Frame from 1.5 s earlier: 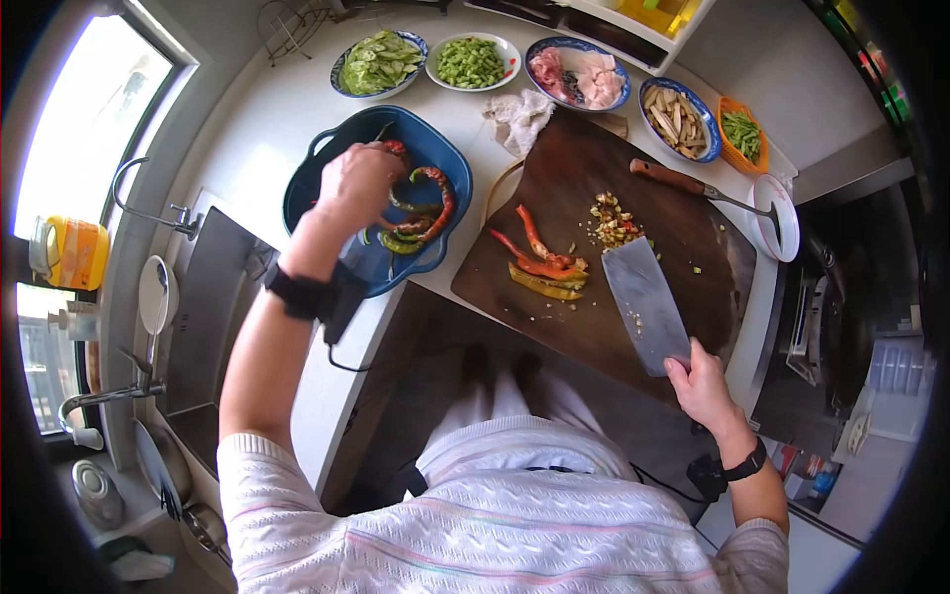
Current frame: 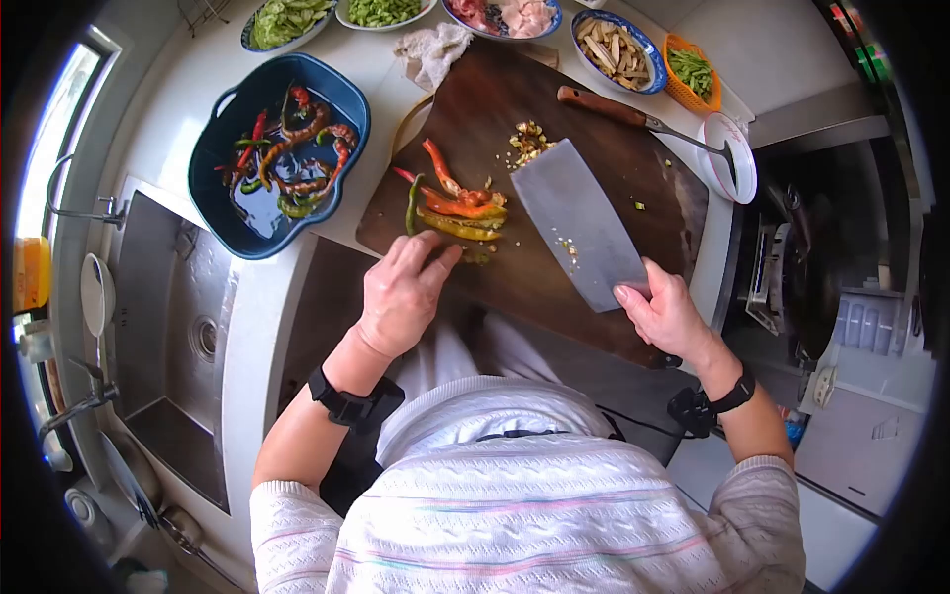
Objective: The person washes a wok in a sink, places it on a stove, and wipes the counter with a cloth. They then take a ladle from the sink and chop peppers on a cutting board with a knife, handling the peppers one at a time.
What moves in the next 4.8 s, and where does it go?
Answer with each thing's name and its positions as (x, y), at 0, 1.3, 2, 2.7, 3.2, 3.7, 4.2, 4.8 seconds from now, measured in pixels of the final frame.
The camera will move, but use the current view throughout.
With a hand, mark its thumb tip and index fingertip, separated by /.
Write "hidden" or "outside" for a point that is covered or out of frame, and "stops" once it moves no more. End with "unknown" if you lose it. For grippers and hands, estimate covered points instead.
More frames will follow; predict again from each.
steel cleaver: (579, 226) (491, 229) (581, 221) (583, 242) (584, 241) (583, 243) (581, 239) (483, 241)
long green chili pepper: (419, 232) (417, 237) (418, 210) (425, 220) stops
long red chili pepper: (255, 134) (255, 134) (255, 134) (255, 134) (263, 120) (236, 80) (436, 254) (419, 243)
left hand: (438, 270)/(454, 251) (442, 263)/(443, 254) (441, 243)/(442, 231) (265, 208)/(270, 201) (250, 133)/(256, 119) (244, 104)/(252, 100) (404, 265)/(430, 244) (433, 267)/(435, 254)
right hand: (617, 292)/(635, 291) (563, 258)/(581, 242) (629, 281)/(649, 277) (622, 300)/(633, 282) (621, 302)/(633, 279) (621, 300)/(634, 289) (621, 296)/(640, 294) (559, 283)/(575, 271)

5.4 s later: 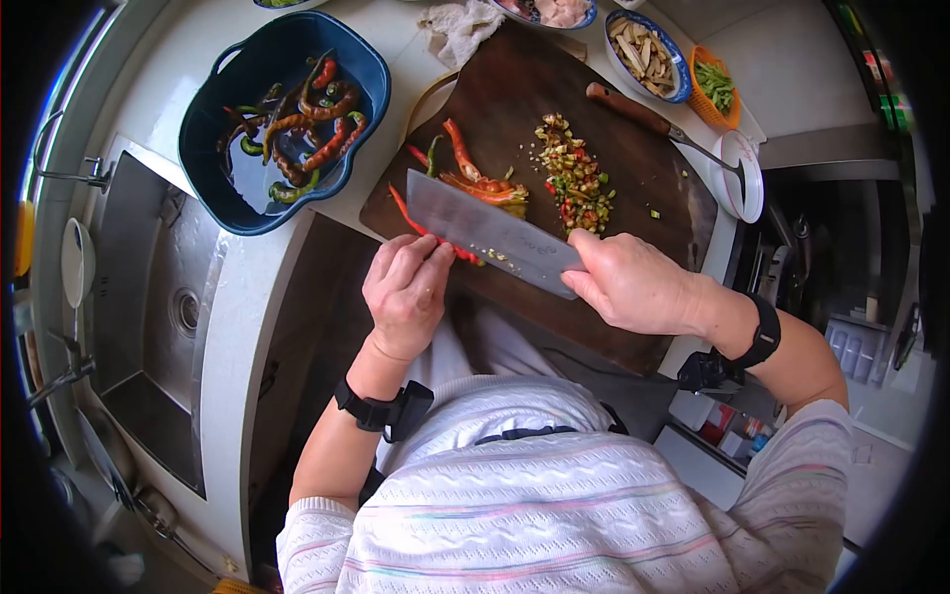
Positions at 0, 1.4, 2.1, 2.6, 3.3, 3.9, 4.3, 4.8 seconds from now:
steel cleaver: (491, 235) (597, 257) (583, 196) (574, 195) (578, 191) (571, 184) (569, 180) (562, 175)
long red chili pepper: (429, 235) (514, 186) hidden hidden hidden hidden hidden hidden
bunch of split red and yellow-green peppers: (479, 187) (494, 200) (516, 194) (521, 190) (517, 185) stops
left hand: (443, 257)/(447, 246) (482, 183)/(501, 168) (502, 236)/(522, 177) (516, 228)/(532, 202) stops
right hand: (569, 280)/(588, 267) (623, 323)/(638, 325) (614, 274)/(624, 270) (609, 277)/(619, 274) (621, 261)/(637, 257) (620, 257)/(637, 254) (613, 253)/(631, 248) (607, 246)/(621, 244)

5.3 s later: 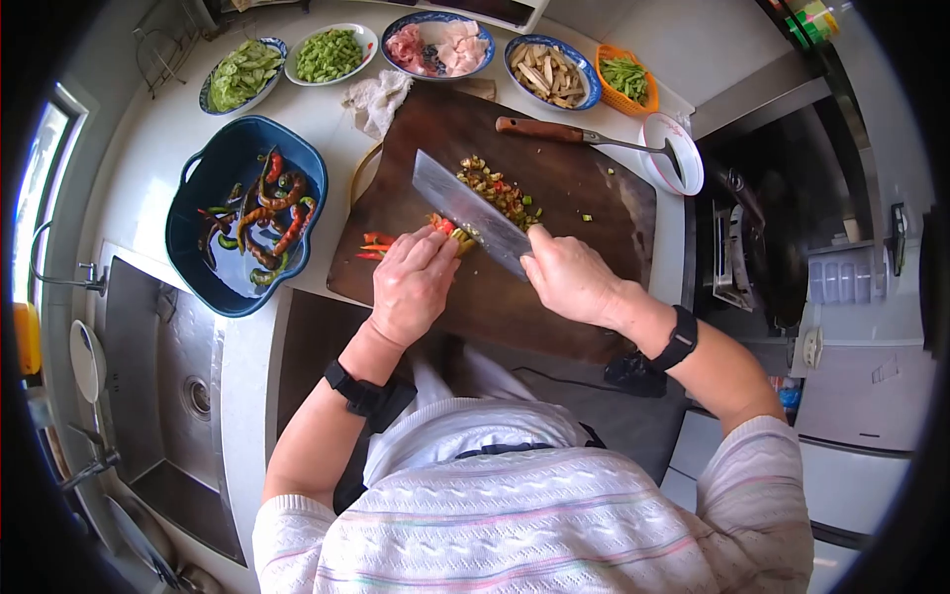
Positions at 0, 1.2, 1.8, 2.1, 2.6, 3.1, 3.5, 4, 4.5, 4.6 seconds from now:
steel cleaver: (471, 211) (460, 219) (470, 224) (459, 220) (462, 223) (463, 232) (453, 228) stops
bunch of split red and yellow-green peppers: (441, 232) (439, 240) (435, 240) (433, 239) (434, 240) (433, 239) (432, 241) (429, 242) (428, 250) (421, 249)
left hand: (451, 263)/(456, 243) (450, 279)/(447, 246) (433, 271)/(437, 253) stops
right hand: (527, 262)/(543, 254) (513, 269)/(527, 263) (526, 278)/(541, 270) (512, 270)/(526, 266) (516, 277)/(532, 271) (517, 285)/(531, 281) (509, 283)/(522, 278) (503, 279)/(520, 273) (498, 281)/(514, 277) (500, 281)/(513, 276)

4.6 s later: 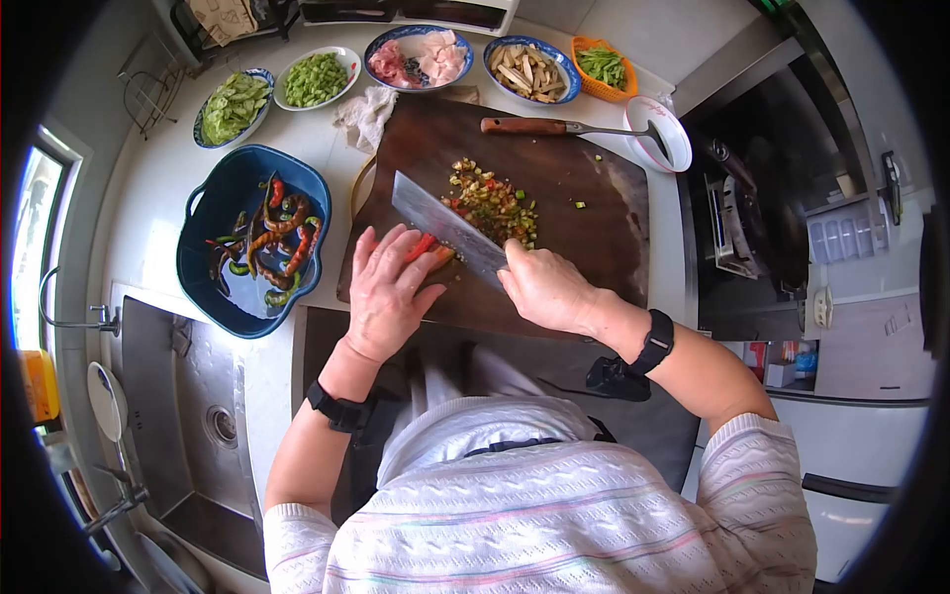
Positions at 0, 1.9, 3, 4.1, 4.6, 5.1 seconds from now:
steel cleaver: (450, 227) (438, 237) (481, 216) (450, 224) stops
bunch of split red and yellow-green peppers: (426, 252) (423, 254) (455, 244) (440, 245) stops
left hand: (434, 286)/(434, 256) (430, 276)/(427, 262) (460, 265)/(455, 243) (439, 266)/(441, 252) stops
right hand: (504, 274)/(517, 268) (493, 274)/(510, 268) (534, 263)/(552, 260) (508, 270)/(525, 263) stops

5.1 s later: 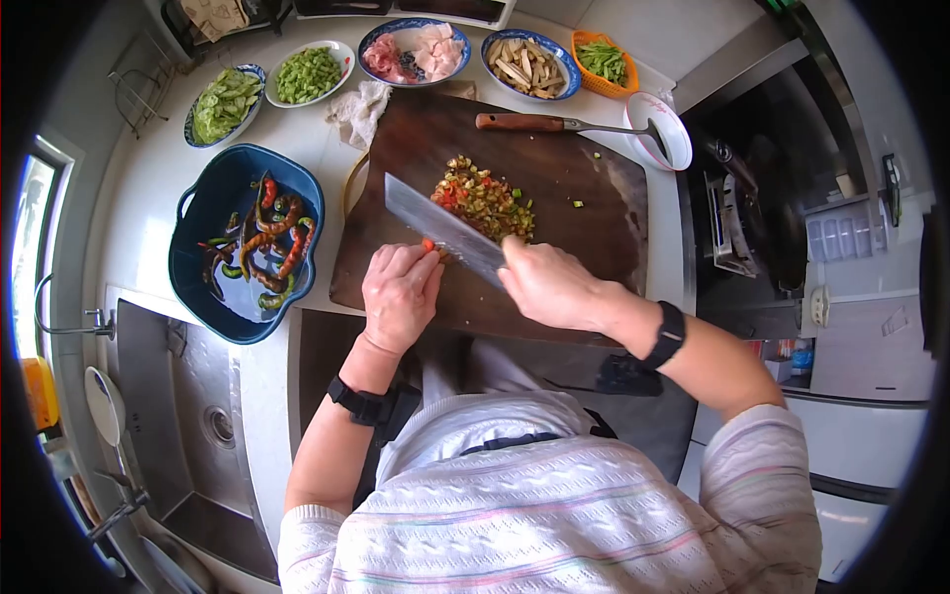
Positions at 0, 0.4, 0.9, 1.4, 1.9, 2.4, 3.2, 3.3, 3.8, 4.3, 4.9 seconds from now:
steel cleaver: (444, 229) (435, 228) (452, 226) (449, 228) (452, 225) (442, 233) (431, 233) (431, 234) (435, 236) (427, 242) (423, 246)
bunch of split red and yellow-green peppers: (432, 248) (429, 249) (434, 248) (437, 247) (435, 253) (431, 254) (426, 257) (425, 256) (426, 265) (417, 260) (416, 262)
left hand: (435, 267)/(437, 255) (434, 264)/(436, 253) (439, 264)/(441, 254) (445, 269)/(444, 254) (430, 271)/(429, 261) (428, 269)/(431, 260) (427, 269)/(430, 261) (428, 269)/(431, 262) (425, 276)/(424, 263) stops
right hand: (503, 273)/(519, 265) (495, 274)/(512, 267) (506, 270)/(521, 263) (504, 272)/(521, 267) (509, 271)/(524, 264) (507, 276)/(520, 269) (492, 278)/(508, 269) (491, 276)/(507, 268) (493, 279)/(508, 271) stops

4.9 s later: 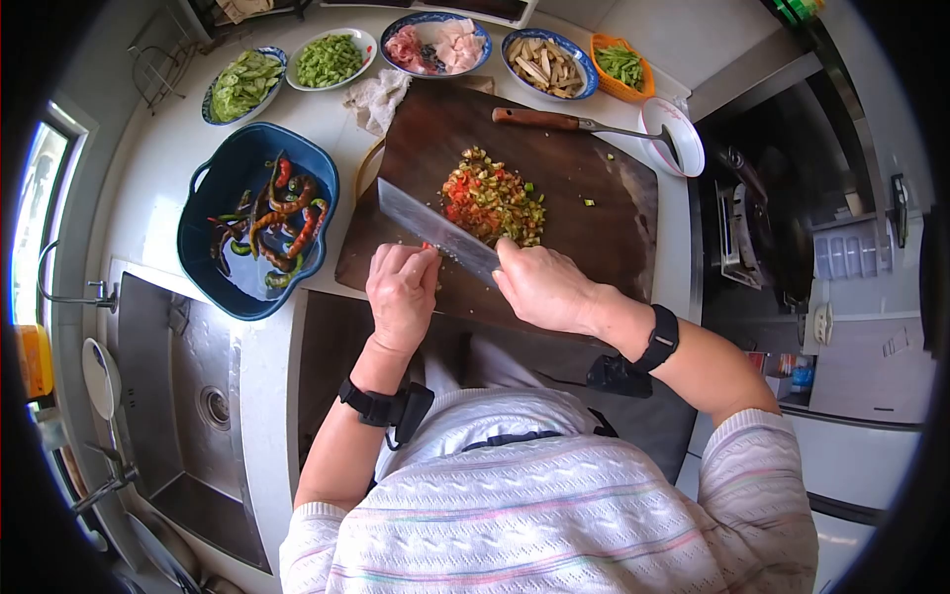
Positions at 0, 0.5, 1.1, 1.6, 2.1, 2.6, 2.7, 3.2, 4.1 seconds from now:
bunch of split red and yellow-green peppers: (427, 248) (429, 251) (426, 256) (427, 257) (429, 262) (428, 262) (425, 264) (429, 268) (437, 267)
left hand: (434, 258)/(433, 255) (429, 265)/(432, 261) (426, 267)/(432, 263) (427, 268)/(429, 267) (426, 272)/(428, 265) (425, 274)/(427, 270) (425, 275)/(426, 270) (424, 282)/(429, 269) (434, 270)/(440, 265)

